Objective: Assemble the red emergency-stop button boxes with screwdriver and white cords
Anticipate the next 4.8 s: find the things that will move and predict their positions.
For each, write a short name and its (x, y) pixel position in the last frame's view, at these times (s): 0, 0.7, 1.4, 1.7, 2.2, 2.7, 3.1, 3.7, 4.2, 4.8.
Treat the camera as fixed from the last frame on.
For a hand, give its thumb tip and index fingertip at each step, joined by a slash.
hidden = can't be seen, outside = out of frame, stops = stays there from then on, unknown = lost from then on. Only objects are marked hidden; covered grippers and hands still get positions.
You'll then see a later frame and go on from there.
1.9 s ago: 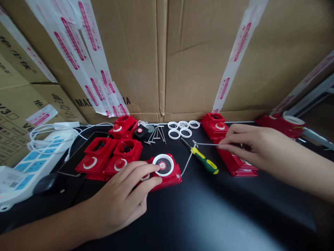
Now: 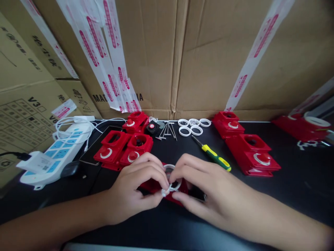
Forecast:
white cord: (168, 190) (170, 197) (168, 201) (169, 203) (168, 206) (174, 202) (173, 204) (170, 202) (170, 197) (170, 192)
left hand: (166, 186)/(167, 191) (169, 188)/(171, 190) (161, 187)/(167, 197) (166, 187)/(171, 196) (165, 196)/(169, 198) (167, 198)/(169, 201) (171, 198)/(170, 200) (165, 192)/(167, 200) (162, 192)/(164, 201) (157, 186)/(163, 195)
right hand: (178, 193)/(176, 190) (174, 193)/(173, 193) (176, 198)/(178, 202) (177, 198)/(172, 193) (174, 198)/(173, 201) (180, 200)/(179, 203) (178, 201)/(177, 202) (175, 202)/(172, 197) (182, 200)/(179, 197) (173, 184)/(180, 198)

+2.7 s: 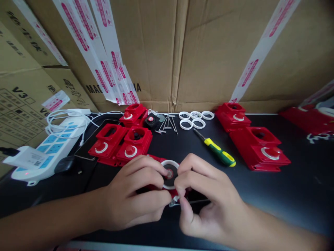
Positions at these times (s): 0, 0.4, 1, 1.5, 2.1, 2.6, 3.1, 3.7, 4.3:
white cord: (174, 200) (173, 203) (170, 201) (170, 195) (171, 190) (166, 190) (168, 192) (165, 201) (169, 201)
left hand: (166, 196)/(170, 199) (171, 196)/(170, 198) (164, 189)/(166, 198) (161, 189)/(164, 199) (156, 183)/(162, 192) (157, 185)/(161, 194) (162, 185)/(165, 195) (172, 200)/(178, 195) (161, 189)/(171, 186)
right hand: (182, 197)/(180, 202) (179, 198)/(178, 201) (176, 201)/(172, 196) (183, 198)/(180, 195) (173, 181)/(182, 196) (171, 199)/(172, 197) (172, 199)/(169, 197) (172, 197)/(173, 202) (171, 194)/(169, 197)

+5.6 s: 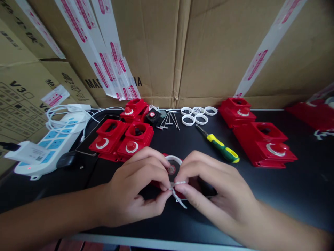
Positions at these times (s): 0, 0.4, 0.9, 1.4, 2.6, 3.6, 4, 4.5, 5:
white cord: (176, 192) (174, 188) (171, 191) (167, 199) (173, 195) (174, 191) (169, 191) (172, 189) (178, 188)
left hand: (167, 183)/(169, 190) (169, 179)/(171, 185) (162, 181)/(168, 192) (159, 184)/(167, 196) (170, 185)/(174, 192) (169, 184)/(173, 185) (158, 181)/(163, 190) (157, 177)/(165, 189) (167, 179)/(172, 185)
right hand: (178, 186)/(177, 190) (175, 176)/(177, 187) (171, 185)/(171, 197) (172, 193)/(173, 202) (177, 186)/(178, 197) (178, 184)/(180, 196) (179, 183)/(181, 197) stops

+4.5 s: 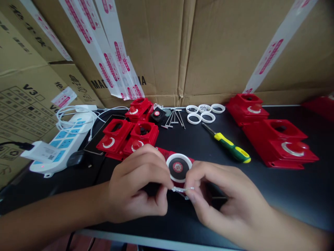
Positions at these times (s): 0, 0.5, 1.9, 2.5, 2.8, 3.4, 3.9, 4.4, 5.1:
red button box with white ring: (174, 171) (176, 168) (175, 172) (174, 171) (175, 172) (183, 172) (178, 176) (175, 174) (175, 174)
white cord: (180, 190) (187, 189) (181, 194) (174, 186) (177, 186) (180, 203) (173, 200) (168, 186) (165, 176)
left hand: (164, 177)/(173, 190) (175, 179)/(180, 185) (168, 181)/(173, 191) (167, 184)/(169, 191) (167, 183)/(171, 189) (182, 205)/(184, 209) (172, 193)/(169, 200) (162, 169)/(161, 175) (146, 156)/(147, 168)
right hand: (189, 187)/(190, 198) (190, 186)/(192, 197) (179, 197)/(181, 197) (182, 192)/(187, 194) (186, 196)/(185, 199) (186, 195)/(188, 206) (194, 205)/(196, 222) (191, 205)/(200, 201) (186, 192)/(203, 200)

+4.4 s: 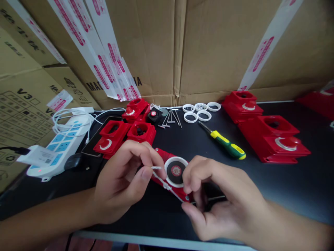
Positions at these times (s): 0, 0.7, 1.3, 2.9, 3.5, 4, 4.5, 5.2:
white cord: (166, 185) (163, 176) (157, 173) hidden (210, 191) stops
metal T-shaped pin: (211, 199) (211, 199) (211, 199) hidden (196, 87) (167, 118) hidden hidden
left hand: (155, 168)/(155, 174) (140, 156)/(140, 168) (127, 152)/(133, 158) (166, 182)/(176, 163) (167, 184)/(176, 166) (168, 185)/(176, 166) (168, 186)/(176, 167) (168, 187)/(178, 157)
right hand: (187, 203)/(194, 198) (181, 190)/(196, 196) (185, 183)/(189, 177) unknown

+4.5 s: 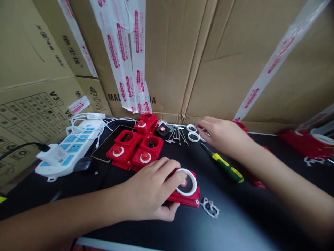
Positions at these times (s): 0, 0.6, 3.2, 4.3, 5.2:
red button box with white ring: (177, 186) (179, 188) (182, 182) (182, 179) (182, 178)
white cord: (210, 208) (210, 208) (212, 203) (208, 201) (208, 201)
green and yellow screwdriver: (223, 164) (221, 162) (275, 179) (259, 172) (262, 171)
left hand: (174, 199)/(183, 181) (173, 199)/(187, 172) (170, 194)/(181, 164) (174, 191)/(182, 170) (174, 190)/(181, 169)
right hand: (198, 129)/(200, 131) (221, 166)/(221, 162) (270, 177)/(272, 172) (281, 153)/(256, 162) (277, 160)/(257, 152)

